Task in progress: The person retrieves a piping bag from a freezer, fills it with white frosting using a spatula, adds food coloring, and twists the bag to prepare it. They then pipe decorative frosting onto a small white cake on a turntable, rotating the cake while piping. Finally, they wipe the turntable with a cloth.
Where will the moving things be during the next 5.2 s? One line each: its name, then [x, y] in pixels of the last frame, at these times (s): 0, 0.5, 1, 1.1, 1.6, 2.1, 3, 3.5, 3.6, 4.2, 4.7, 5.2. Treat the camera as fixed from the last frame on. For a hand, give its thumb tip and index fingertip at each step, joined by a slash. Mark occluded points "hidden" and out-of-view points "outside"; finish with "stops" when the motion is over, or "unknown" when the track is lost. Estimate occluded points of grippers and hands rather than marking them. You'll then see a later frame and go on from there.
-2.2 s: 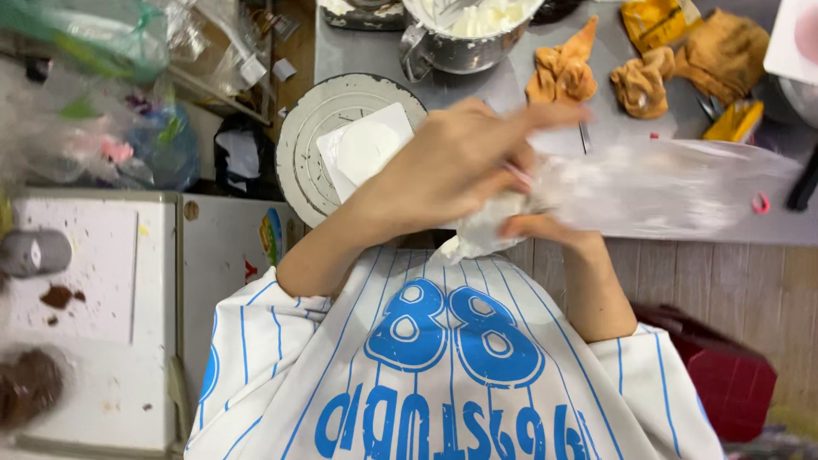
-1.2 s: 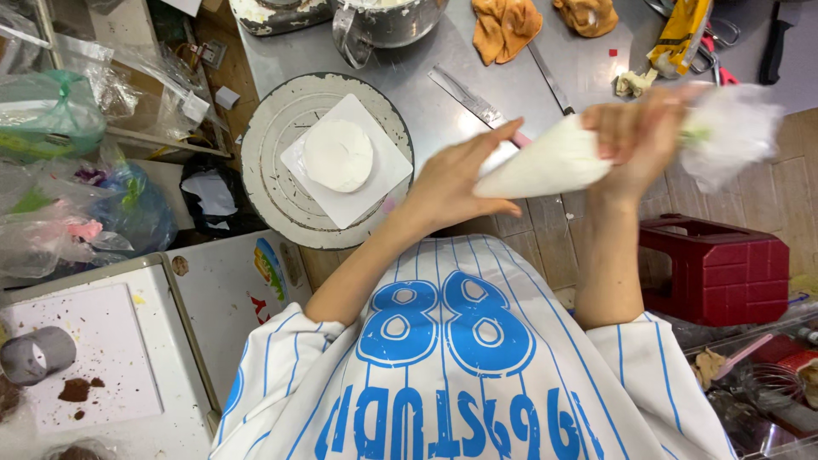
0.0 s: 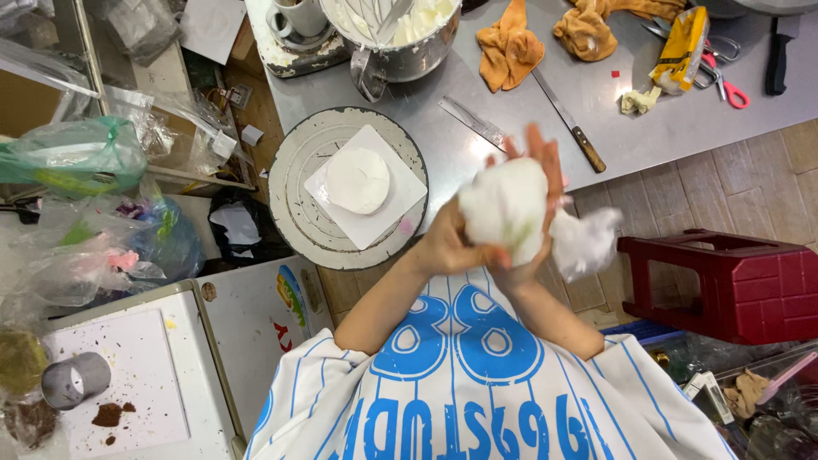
clear piping bag of frosting: [509, 211] [574, 221] [543, 198] [557, 200] [633, 149] [654, 120] [569, 130] [429, 194] [424, 187] [439, 170] stops
bright orange cloth: [509, 49] [509, 49] [509, 49] [509, 49] [509, 49] [509, 49] [509, 49] [497, 41] [496, 44] [528, 33] [549, 19] outside
left hand: [508, 268]/[512, 205] [491, 299]/[502, 257] [508, 221]/[506, 187] [566, 246]/[561, 197] [674, 191]/[658, 150] [674, 164]/[677, 134] [600, 144]/[577, 113] [422, 224]/[419, 218] [426, 223]/[418, 215] [541, 49]/[504, 35] outside outside
right hand: [555, 202]/[541, 141] [657, 180]/[583, 149] [609, 169]/[576, 119] [616, 165]/[580, 119] [688, 101]/[625, 79] [693, 73]/[653, 36] [604, 100]/[555, 84] [529, 91]/[498, 55] [507, 53]/[488, 31] [550, 27]/[550, 11] [653, 54]/[645, 40] outside

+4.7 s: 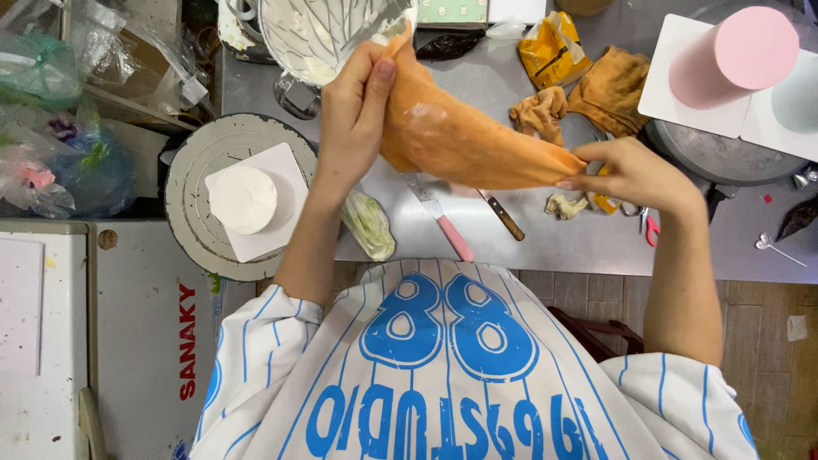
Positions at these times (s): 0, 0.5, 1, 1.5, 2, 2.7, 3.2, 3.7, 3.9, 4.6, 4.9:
clear piping bag of frosting: [366, 221] [366, 221] [366, 221] [366, 221] [366, 221] [366, 221] [366, 221] [366, 221] [366, 221] [390, 187] [466, 188]
bright orange cloth: [463, 134] [524, 106] [528, 74] [529, 85] [494, 126] [485, 172] [511, 205] [498, 248] [504, 164] [462, 112] [462, 112]
left hand: [392, 65]/[398, 79] [404, 53]/[437, 36] [421, 62]/[403, 4] outside [547, 190]/[523, 117] [465, 177]/[457, 134] [507, 212]/[505, 180] [504, 218]/[519, 213] [466, 149]/[487, 146] [398, 227]/[376, 186] [462, 236]/[447, 178]
right hand: [567, 193]/[569, 174] [675, 82]/[635, 43] [628, 98]/[666, 28] [722, 16]/[695, 21] [511, 137]/[506, 117] [487, 166]/[486, 163] [531, 171]/[528, 111] [512, 232]/[531, 123] [552, 208]/[590, 102] [426, 198]/[419, 175] [501, 128]/[493, 161]

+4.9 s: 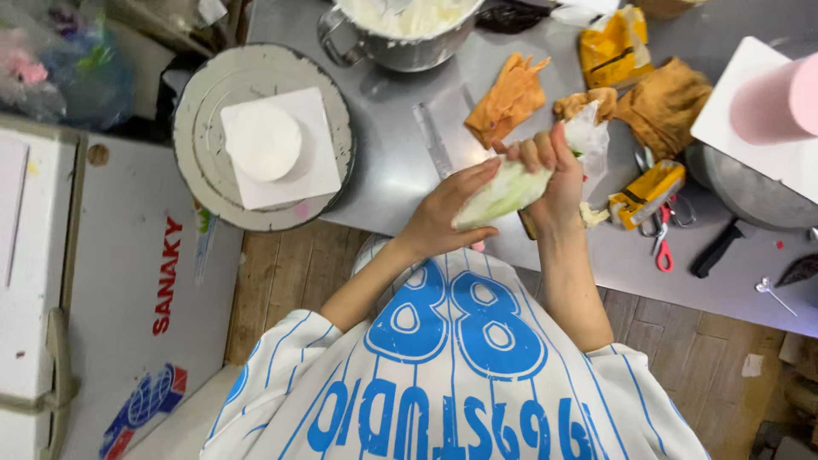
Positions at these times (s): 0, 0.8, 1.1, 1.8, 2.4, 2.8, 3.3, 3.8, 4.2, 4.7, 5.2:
clear piping bag of frosting: [514, 188] [634, 200] [640, 210] [560, 221] [570, 213] [586, 222] [507, 167] [585, 236] [559, 222] [583, 199] [567, 219]
left hand: [495, 236]/[497, 173] [533, 219]/[532, 177] [518, 206]/[521, 189] [543, 278]/[561, 240] [528, 279]/[552, 228] [511, 272]/[523, 226] [499, 159]/[511, 123] [564, 297]/[593, 260] [565, 279]/[580, 238] [570, 271]/[580, 206] [539, 284]/[565, 240]
right hand: [561, 129]/[543, 163] [780, 195]/[700, 214] [793, 225]/[723, 229] [616, 211]/[592, 149] [624, 231]/[605, 163] [671, 207]/[578, 210] [551, 218]/[547, 153] [631, 236]/[623, 173] [598, 200]/[546, 148] [638, 209]/[606, 141] [642, 252]/[612, 181]

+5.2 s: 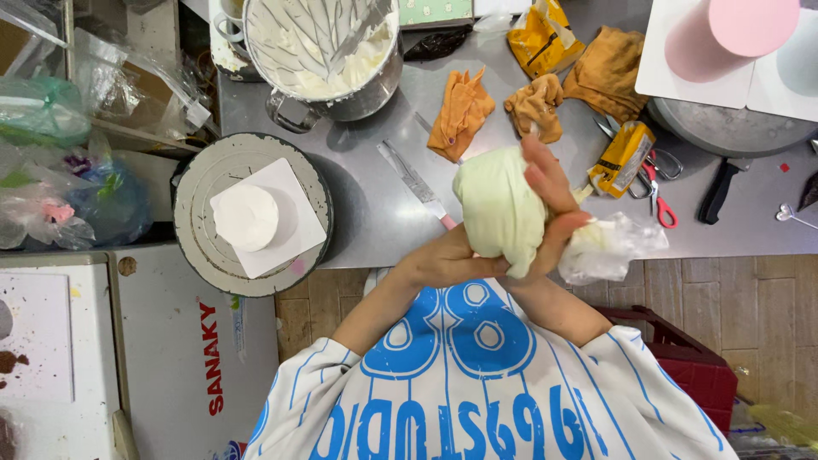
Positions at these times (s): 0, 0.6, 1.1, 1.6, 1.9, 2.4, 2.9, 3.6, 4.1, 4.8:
clear piping bag of frosting: [505, 211] [468, 252] [502, 204] [526, 198] [530, 210] [508, 223] [498, 218] [505, 206] [497, 196] [501, 206]
left hand: [511, 276]/[527, 228] [468, 242]/[478, 219] [499, 259]/[489, 199] [535, 251]/[523, 198] [526, 267]/[544, 232] [517, 290]/[526, 247] [532, 275]/[527, 220] [511, 271]/[519, 225] [534, 261]/[525, 192] [534, 266]/[522, 211]
right hand: [583, 222]/[534, 165] [466, 237]/[415, 202] [543, 185]/[514, 123] [553, 162]/[546, 109] [539, 193]/[567, 131] [565, 196]/[532, 142] [547, 180]/[490, 144] [549, 166]/[504, 126] [545, 196]/[514, 127] [547, 164]/[491, 138]

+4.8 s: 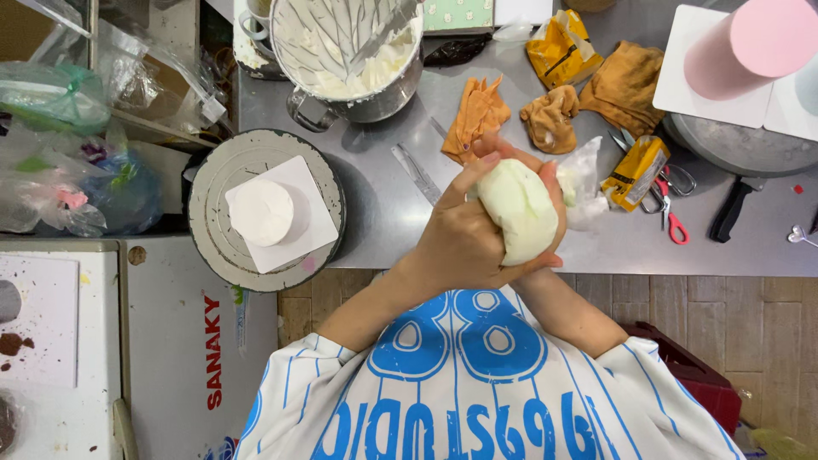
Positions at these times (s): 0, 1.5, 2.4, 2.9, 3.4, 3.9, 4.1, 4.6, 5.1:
clear piping bag of frosting: [521, 210] [500, 277] [471, 223] [549, 241] [537, 264] [559, 275] [565, 229] [488, 184] [463, 216]
left hand: [554, 271]/[542, 216] [491, 259]/[495, 225] [447, 249]/[453, 200] [539, 309]/[570, 244] [534, 335]/[548, 295] [505, 339]/[525, 294] [469, 295]/[475, 251] [476, 189]/[486, 170] [486, 210]/[478, 214]
right hand: [570, 170]/[514, 142] [517, 229]/[478, 184] [509, 246]/[488, 189] [563, 225]/[563, 171] [571, 227]/[544, 187] [644, 213]/[588, 191] [661, 154]/[622, 212] [436, 187]/[432, 159] [414, 179]/[403, 154]

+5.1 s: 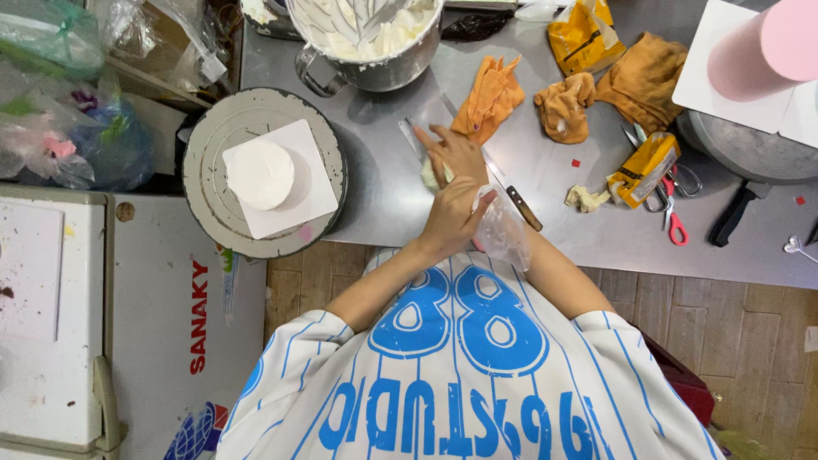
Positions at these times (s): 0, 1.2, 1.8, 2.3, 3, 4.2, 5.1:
clear piping bag of frosting: [470, 198] [477, 130] [464, 206] [490, 236] [607, 195] [730, 197] [587, 166]
bright orange cloth: [489, 98] [489, 98] [489, 98] [489, 98] [489, 98] [514, 137] [508, 70]
left hand: [496, 193]/[487, 197] [480, 121]/[457, 136] [368, 254]/[378, 138] [509, 210]/[506, 152] [490, 211]/[527, 118] [516, 115]/[524, 103] [560, 181]/[577, 140]
right hand: [423, 155]/[414, 128] [523, 143]/[516, 144] [568, 231]/[555, 241] [612, 260]/[597, 255] [519, 239]/[553, 199] [619, 183]/[726, 139] [467, 163]/[461, 133]

